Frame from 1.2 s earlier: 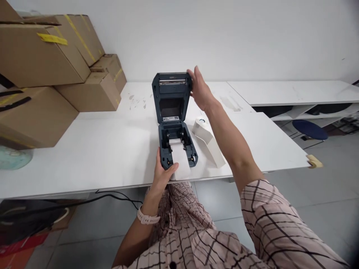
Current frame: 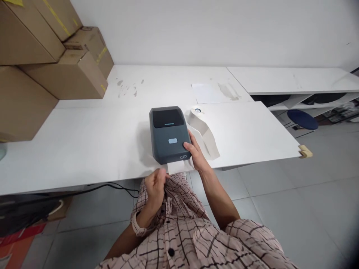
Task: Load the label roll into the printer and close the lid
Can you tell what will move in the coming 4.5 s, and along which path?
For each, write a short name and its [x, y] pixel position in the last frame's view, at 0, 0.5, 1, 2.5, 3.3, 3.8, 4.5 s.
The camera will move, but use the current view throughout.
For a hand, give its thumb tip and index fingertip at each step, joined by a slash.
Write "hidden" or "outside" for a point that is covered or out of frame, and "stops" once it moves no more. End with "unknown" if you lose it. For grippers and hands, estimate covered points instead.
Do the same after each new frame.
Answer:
dark teal label printer with hinged lid: [170, 135] [169, 135] [170, 135] [168, 123] [168, 123] [169, 122] [166, 118]
small, nearly used-up label roll: hidden hidden hidden [238, 130] [215, 134] stops
large white label roll: [196, 116] [196, 116] [196, 116] [196, 116] [197, 115] [186, 119] [162, 129]
left hand: [164, 167]/[166, 179] [169, 169]/[166, 181] [153, 155]/[149, 141] [155, 136]/[152, 121] [155, 135]/[149, 119] [155, 136]/[150, 120] [154, 134]/[152, 120]
right hand: [184, 141]/[186, 128] [176, 138]/[186, 114] [191, 141]/[189, 126] [235, 134]/[228, 123] [203, 121]/[197, 109] unknown

